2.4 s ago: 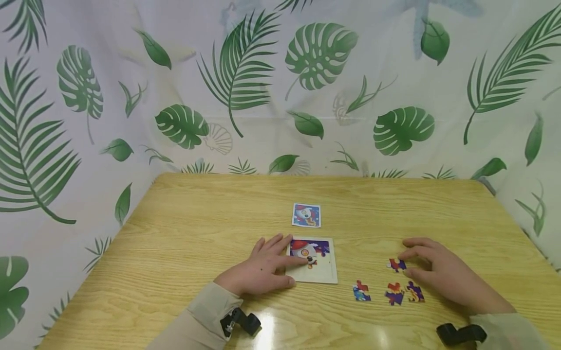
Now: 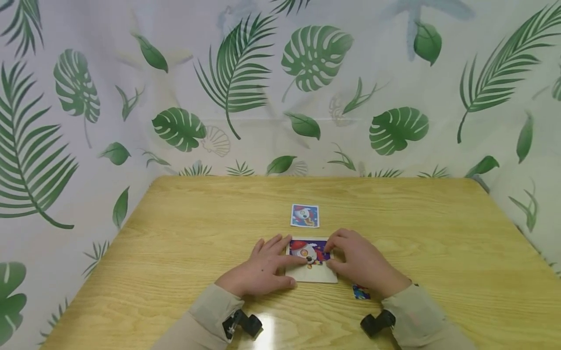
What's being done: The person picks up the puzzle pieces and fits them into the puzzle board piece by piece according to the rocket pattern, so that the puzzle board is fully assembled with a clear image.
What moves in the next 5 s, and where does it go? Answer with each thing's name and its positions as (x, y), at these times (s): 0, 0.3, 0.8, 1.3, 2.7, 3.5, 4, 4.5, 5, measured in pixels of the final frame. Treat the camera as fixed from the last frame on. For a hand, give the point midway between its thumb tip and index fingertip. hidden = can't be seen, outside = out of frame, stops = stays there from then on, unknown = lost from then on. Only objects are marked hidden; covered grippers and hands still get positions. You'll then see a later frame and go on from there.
right hand: (331, 252) (331, 253) (331, 252) (331, 251) (332, 252) (333, 251) (353, 273) (358, 281) (359, 278)

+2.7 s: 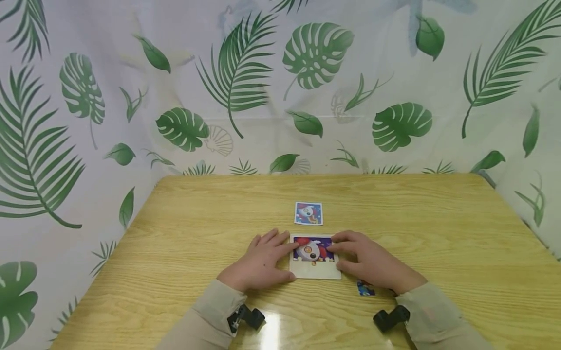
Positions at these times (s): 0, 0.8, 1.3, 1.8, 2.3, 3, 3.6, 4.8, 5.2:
blue and red puzzle piece: (365, 288) (365, 288) (365, 288) (363, 286) (362, 284) (364, 284) (321, 269) (299, 266) (299, 267)
right hand: (335, 249) (337, 248) (357, 270) (362, 278) (363, 275) (363, 276) (325, 263) (310, 262) (312, 263)

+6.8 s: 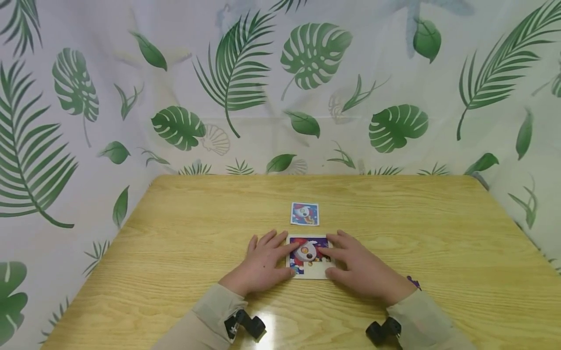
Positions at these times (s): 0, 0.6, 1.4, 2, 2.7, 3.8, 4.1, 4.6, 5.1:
orange and purple puzzle piece: (393, 285) (393, 285) (393, 285) (393, 285) (391, 285) (386, 284) (371, 280) (326, 269) (309, 265)
right hand: (326, 251) (327, 251) (373, 250) (384, 269) (389, 274) (386, 274) (375, 266) (340, 256) (321, 251)

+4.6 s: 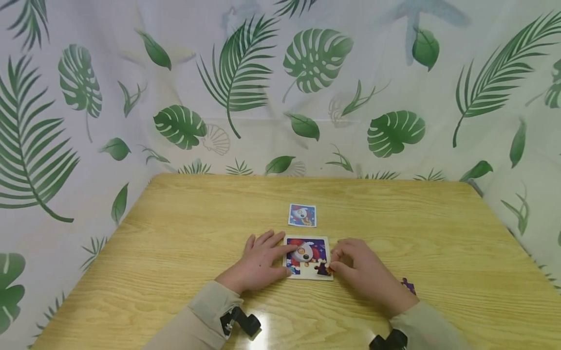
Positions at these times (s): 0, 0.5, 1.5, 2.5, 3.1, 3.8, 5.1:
orange and purple puzzle piece: (323, 269) (307, 265) stops
right hand: (337, 257) (319, 252) (321, 260) (322, 261) (323, 260) (368, 255) (400, 270)

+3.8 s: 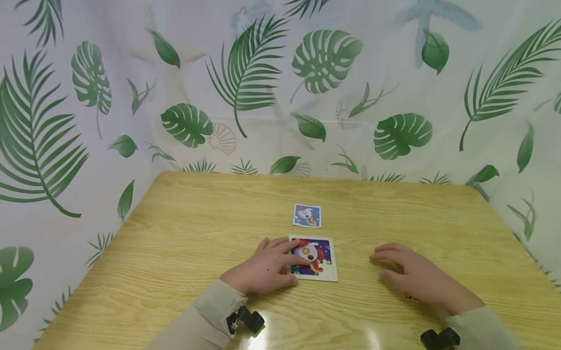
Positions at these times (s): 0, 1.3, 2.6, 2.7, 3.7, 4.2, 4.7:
purple and yellow puzzle piece: (413, 289) (413, 289) (378, 277) (372, 276) (327, 268) stops
right hand: (373, 257) (405, 272) (378, 267) (374, 266) (332, 256) stops

